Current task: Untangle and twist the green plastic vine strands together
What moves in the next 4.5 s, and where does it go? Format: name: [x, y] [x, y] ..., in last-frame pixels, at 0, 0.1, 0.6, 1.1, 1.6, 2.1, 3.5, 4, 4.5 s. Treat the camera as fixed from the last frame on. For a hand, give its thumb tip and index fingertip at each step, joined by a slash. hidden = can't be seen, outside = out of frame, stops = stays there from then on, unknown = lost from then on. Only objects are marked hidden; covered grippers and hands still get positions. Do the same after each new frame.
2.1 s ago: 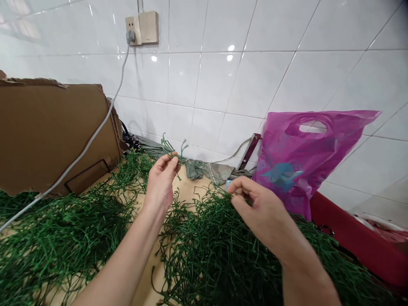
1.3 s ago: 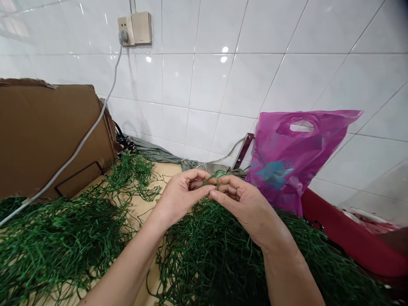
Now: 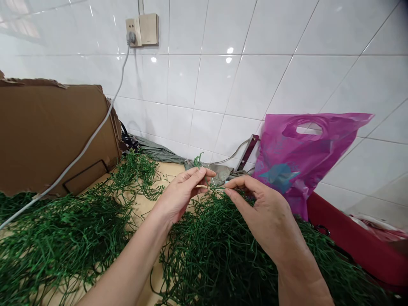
green plastic vine sprig: [201, 167] [199, 164] [209, 163] [217, 161] [203, 155] [208, 158] hidden hidden hidden
left hand: [210, 168]/[215, 175] [212, 170]/[215, 174] [222, 178]/[225, 177] [211, 164]/[211, 180] [193, 155]/[198, 171] [201, 156]/[204, 172] [230, 281]/[223, 298] [211, 220]/[204, 215] [218, 222]/[215, 221]
right hand: [230, 188]/[225, 192] [230, 189]/[226, 192] [219, 190]/[213, 191] [219, 189]/[218, 192] [227, 188]/[223, 182] [201, 188]/[189, 188] unknown

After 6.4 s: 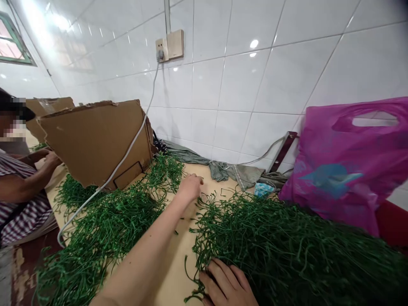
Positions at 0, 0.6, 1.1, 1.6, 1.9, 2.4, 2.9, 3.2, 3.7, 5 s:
tangled bunch of green plastic vine strands: hidden [172, 133] [194, 131] [253, 151] [266, 168] [278, 181] [276, 178] [256, 189] [293, 188] [288, 230]
left hand: [207, 186]/[205, 180] [165, 129]/[169, 127] [192, 116]/[196, 115] [248, 117]/[241, 115] [266, 150]/[260, 145] [262, 154]/[250, 152] [261, 151]/[250, 167] [273, 162]/[265, 179] [275, 172]/[280, 191] [301, 192]/[282, 214]

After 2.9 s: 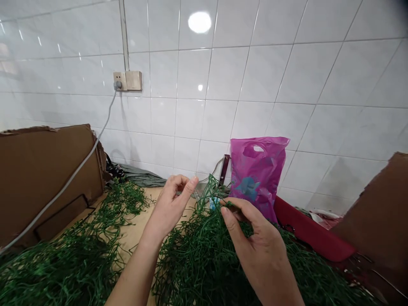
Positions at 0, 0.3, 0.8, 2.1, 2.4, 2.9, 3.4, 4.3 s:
tangled bunch of green plastic vine strands: [208, 196] [197, 207] [217, 201] [217, 234] [213, 246] [209, 251] [209, 238] [218, 220]
left hand: [197, 177]/[193, 189] [204, 185]/[203, 197] [207, 191]/[213, 204] [222, 203]/[213, 223] [230, 209]/[227, 229] [233, 215]/[216, 232] [220, 200]/[204, 217] [222, 208]/[219, 206]
right hand: [224, 209]/[218, 205] [210, 219]/[199, 210] [236, 216]/[231, 216] [249, 214]/[243, 217] [234, 211]/[225, 202] [232, 221]/[233, 238] [248, 227]/[258, 241] [232, 207]/[228, 210]

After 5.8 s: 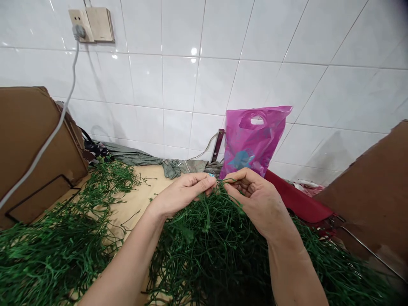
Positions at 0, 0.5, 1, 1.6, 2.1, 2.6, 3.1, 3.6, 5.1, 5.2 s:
tangled bunch of green plastic vine strands: [207, 204] [204, 206] [197, 193] [205, 199] [206, 205] [205, 203] [217, 218] [202, 206] [223, 195] [223, 190]
left hand: [218, 181]/[211, 195] [221, 190]/[207, 198] [211, 177]/[201, 184] [221, 184]/[210, 193] [228, 191]/[213, 198] [222, 182]/[205, 195] [231, 189]/[217, 205] [215, 169]/[212, 188] [228, 181]/[219, 198] [225, 176]/[216, 196]
right hand: [222, 185]/[224, 183] [220, 199]/[226, 194] [226, 180]/[220, 175] [220, 189]/[217, 193] [227, 193]/[230, 201] [227, 191]/[228, 201] [232, 177]/[232, 187] [243, 185]/[233, 179] [234, 187]/[230, 196] [242, 186]/[238, 192]

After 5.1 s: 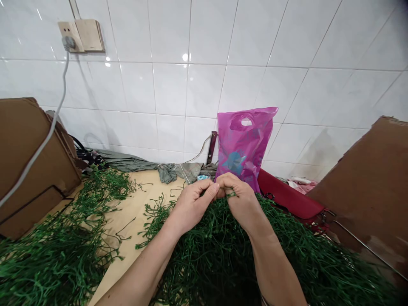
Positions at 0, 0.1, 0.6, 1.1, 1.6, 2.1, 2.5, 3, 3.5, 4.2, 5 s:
tangled bunch of green plastic vine strands: [215, 197] [215, 192] [199, 177] [210, 177] [210, 177] [206, 174] [203, 175] [213, 183] [213, 181] [213, 183] [212, 179]
left hand: [219, 183]/[211, 201] [215, 178]/[208, 198] [198, 179]/[206, 178] [213, 182]/[213, 178] [207, 179]/[207, 177] [206, 176]/[204, 179] [202, 173]/[200, 177] [214, 185]/[212, 184] [208, 181]/[206, 181] [208, 186]/[207, 184] [214, 183]/[209, 186]
right hand: [226, 189]/[223, 197] [235, 187]/[231, 193] [241, 196]/[235, 184] [215, 182]/[211, 184] [218, 181]/[213, 180] [210, 186]/[207, 177] [213, 185]/[209, 187] [219, 180]/[218, 184] [231, 174]/[219, 176] [223, 182]/[220, 180] [218, 181]/[216, 182]

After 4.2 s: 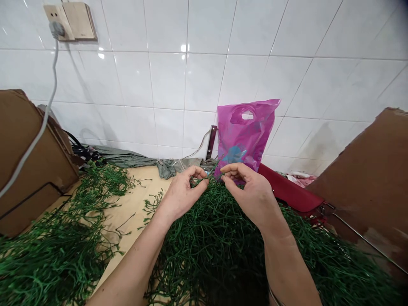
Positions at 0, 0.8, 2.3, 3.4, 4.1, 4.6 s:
tangled bunch of green plastic vine strands: [214, 178] [213, 174] [202, 169] [200, 168] [198, 165] [208, 169]
left hand: [208, 180]/[207, 179] [215, 178]/[209, 181] [205, 166]/[200, 176] [205, 161]/[199, 171] [199, 161]/[199, 166] [213, 167]/[209, 169]
right hand: [224, 177]/[221, 174] [218, 176]/[217, 177] [216, 181]/[213, 181] [213, 171]/[209, 164] [214, 181]/[213, 180] [214, 180]/[214, 190]

